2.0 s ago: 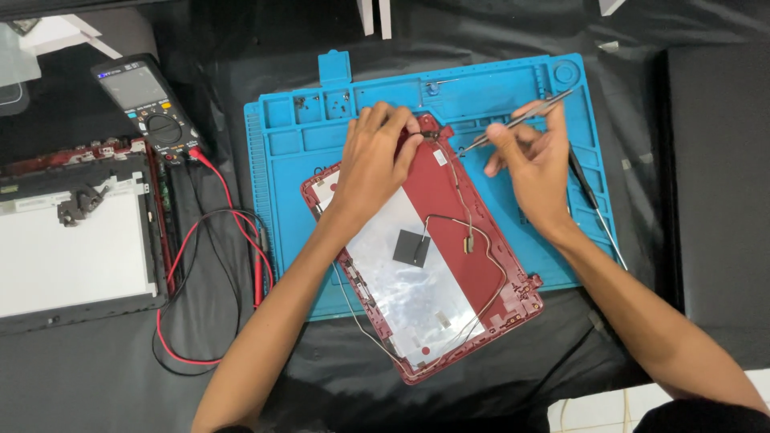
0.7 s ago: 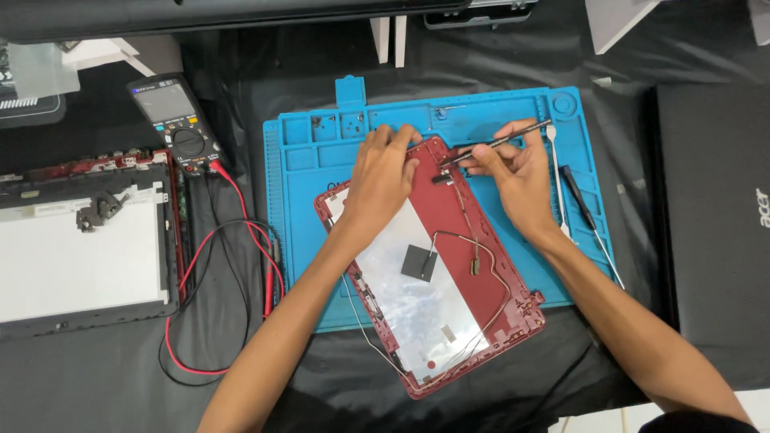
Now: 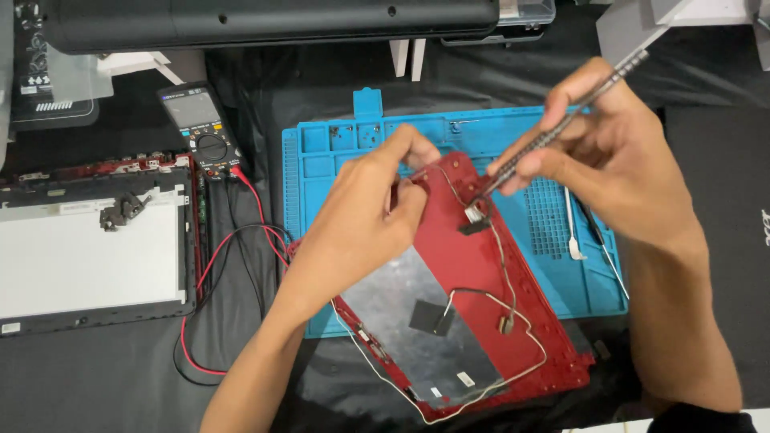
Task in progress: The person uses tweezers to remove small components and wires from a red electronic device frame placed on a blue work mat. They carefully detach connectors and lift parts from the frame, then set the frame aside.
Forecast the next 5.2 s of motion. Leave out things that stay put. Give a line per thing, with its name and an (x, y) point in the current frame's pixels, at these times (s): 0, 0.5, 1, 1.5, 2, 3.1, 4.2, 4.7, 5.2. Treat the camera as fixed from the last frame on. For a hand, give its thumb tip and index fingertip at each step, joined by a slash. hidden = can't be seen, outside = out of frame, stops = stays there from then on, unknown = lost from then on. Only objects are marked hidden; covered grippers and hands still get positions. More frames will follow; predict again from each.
metal tweezers: (557, 127) (538, 150) (556, 134) (592, 111) (558, 133) (548, 133) (574, 148) (578, 143) (552, 146)
left hand: (412, 182)/(430, 159) (446, 181)/(460, 155) (447, 178)/(463, 150) (449, 178)/(461, 151) (450, 174)/(458, 147) (445, 176)/(460, 148) (434, 183)/(465, 150) stops
right hand: (529, 152)/(555, 120) (510, 178)/(536, 147) (526, 152)/(558, 121) (562, 132)/(597, 99) (515, 160)/(556, 127) (509, 156)/(545, 126) (511, 164)/(561, 129) (519, 157)/(571, 128) (503, 170)/(544, 140)

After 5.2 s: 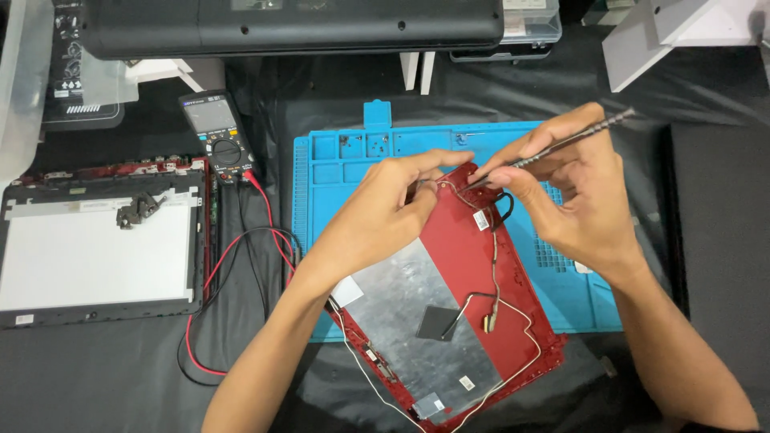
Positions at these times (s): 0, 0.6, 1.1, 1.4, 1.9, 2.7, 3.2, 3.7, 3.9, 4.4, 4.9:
red laptop lid frame with wires: (438, 295) (438, 292) (440, 290) (439, 289) (440, 288) (444, 277) (443, 273) (445, 275) (445, 276) (447, 280) (459, 262)
metal tweezers: (547, 152) (558, 142) (557, 154) (538, 161) (537, 153) (551, 133) (559, 136) (529, 165) (528, 166) (534, 156) (556, 145)
left hand: (434, 183)/(470, 155) (435, 180)/(469, 149) (425, 197)/(470, 137) (422, 196)/(471, 136) (410, 210)/(471, 138) (409, 200)/(461, 143) (407, 194)/(459, 148) (410, 194)/(460, 145) (415, 194)/(462, 147) (417, 202)/(469, 149) (422, 189)/(448, 142)
right hand: (502, 174)/(540, 146) (515, 163)/(550, 133) (509, 170)/(557, 139) (497, 173)/(531, 147) (504, 163)/(545, 137) (525, 137)/(569, 112) (518, 166)/(553, 134) (491, 176)/(528, 149) (490, 173)/(527, 149) (493, 171)/(534, 151) (511, 164)/(551, 135)

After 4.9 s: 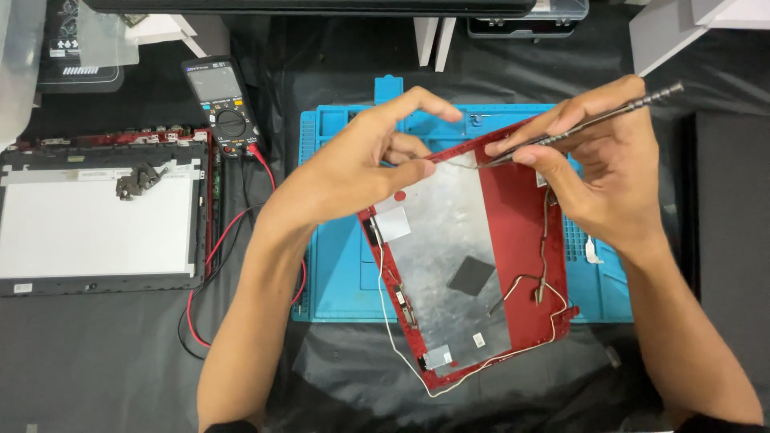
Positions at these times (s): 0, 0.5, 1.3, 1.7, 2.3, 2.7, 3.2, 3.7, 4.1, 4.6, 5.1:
red laptop lid frame with wires: (467, 250) (471, 251) (474, 253) (474, 251) (481, 250) (483, 251) (488, 250) (492, 250) (493, 248) (500, 245) (508, 245)
metal tweezers: (575, 129) (568, 162) (571, 163) (582, 156) (597, 155) (551, 189) (554, 179) (575, 176) (589, 176) (581, 179) (628, 153)
left hand: (430, 174)/(460, 124) (438, 167)/(460, 130) (444, 171)/(466, 133) (438, 174)/(468, 130) (420, 177)/(475, 125) (424, 178)/(478, 129) (429, 176)/(478, 125) (414, 184)/(479, 126) (422, 186)/(478, 122) (411, 182)/(483, 114) (407, 187)/(491, 97)
right hand: (525, 148)/(571, 118) (508, 162)/(561, 139) (515, 168)/(559, 144) (523, 155)/(582, 138) (527, 164)/(588, 138) (492, 194)/(528, 178) (496, 179)/(536, 163) (513, 172)/(559, 153) (516, 172)/(569, 156) (518, 186)/(562, 163) (553, 159)/(615, 131)

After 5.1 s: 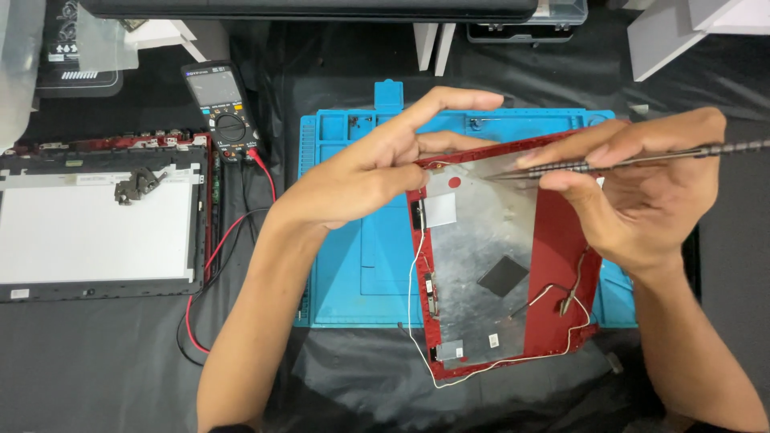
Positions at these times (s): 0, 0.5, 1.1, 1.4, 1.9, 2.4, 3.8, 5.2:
red laptop lid frame with wires: (509, 250) (513, 252) (514, 250) (516, 249) (516, 251) (515, 255) (412, 274) (412, 264)
metal tweezers: (626, 161) (621, 162) (619, 133) (586, 178) (581, 175) (572, 134) (555, 279) (641, 249)
left hand: (409, 194)/(492, 107) (417, 194)/(496, 114) (422, 198)/(499, 105) (421, 194)/(496, 107) (423, 200)/(504, 110) (443, 178)/(478, 137) (520, 219)/(521, 178) (514, 221)/(509, 207)
right hand: (552, 167)/(612, 140) (556, 171)/(610, 147) (555, 154)/(608, 124) (521, 175)/(580, 153) (524, 175)/(574, 154) (536, 140)/(588, 120) (547, 274)/(532, 277) (615, 239)/(631, 238)

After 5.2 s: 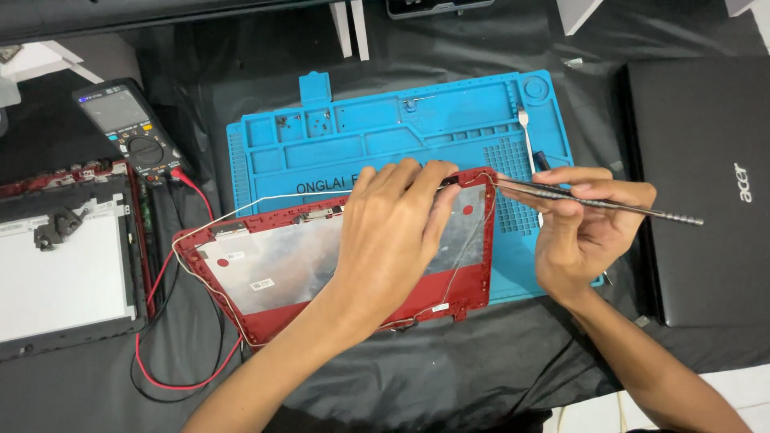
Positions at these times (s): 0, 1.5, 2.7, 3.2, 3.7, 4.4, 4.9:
red laptop lid frame with wires: (349, 255) (346, 260) (349, 272) stops
metal tweezers: (596, 202) (574, 194) (552, 179) (512, 175) (454, 172) (436, 234) (435, 234)
left hand: (454, 192)/(448, 177) (445, 190)/(438, 176) (403, 202)/(425, 154) (379, 193)/(414, 167) (360, 186)/(375, 177) (370, 187)/(370, 182) (370, 184)/(371, 183)
right hand: (567, 195)/(586, 190) (546, 197)/(559, 195) (546, 183)/(550, 192) (488, 181)/(499, 180) (435, 181)/(446, 169) (422, 233)/(424, 222) (420, 232)/(424, 224)

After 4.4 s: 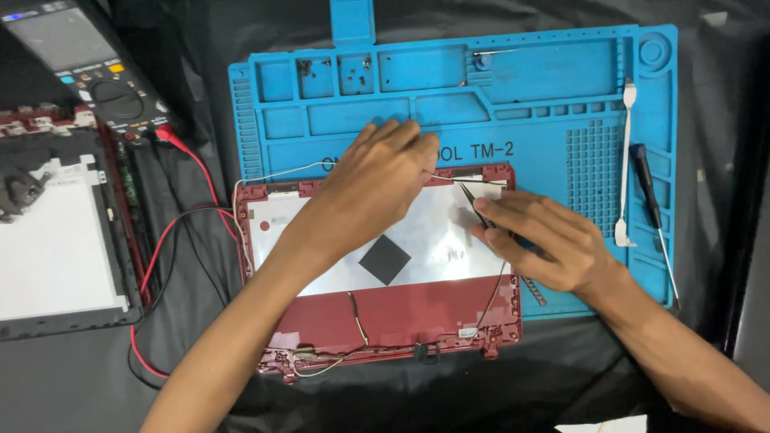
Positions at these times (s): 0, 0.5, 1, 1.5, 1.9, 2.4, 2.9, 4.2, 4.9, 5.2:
red laptop lid frame with wires: (379, 267) (380, 268) (380, 269) (382, 268) (383, 268) (383, 268) (382, 267) (383, 270) (389, 259) (391, 251)
metal tweezers: (503, 244) (501, 243) (500, 247) (502, 249) (500, 265) (506, 281) (491, 300) (488, 276) (588, 132) (588, 151)
left hand: (420, 164)/(420, 157) (421, 160)/(421, 158) (414, 161)/(421, 155) (396, 167)/(430, 154) (401, 165)/(432, 157) (404, 162)/(432, 158) (401, 166)/(431, 159) (405, 167)/(433, 158) (389, 183)/(377, 145) (335, 185)/(325, 152)
right hand: (480, 235)/(492, 230) (479, 234)/(490, 230) (481, 238)/(499, 241) (480, 242)/(499, 241) (475, 256)/(499, 259) (483, 265)/(489, 261) (473, 284)/(465, 255) (456, 264)/(480, 267) (578, 145)/(566, 175) (546, 170)/(590, 192)

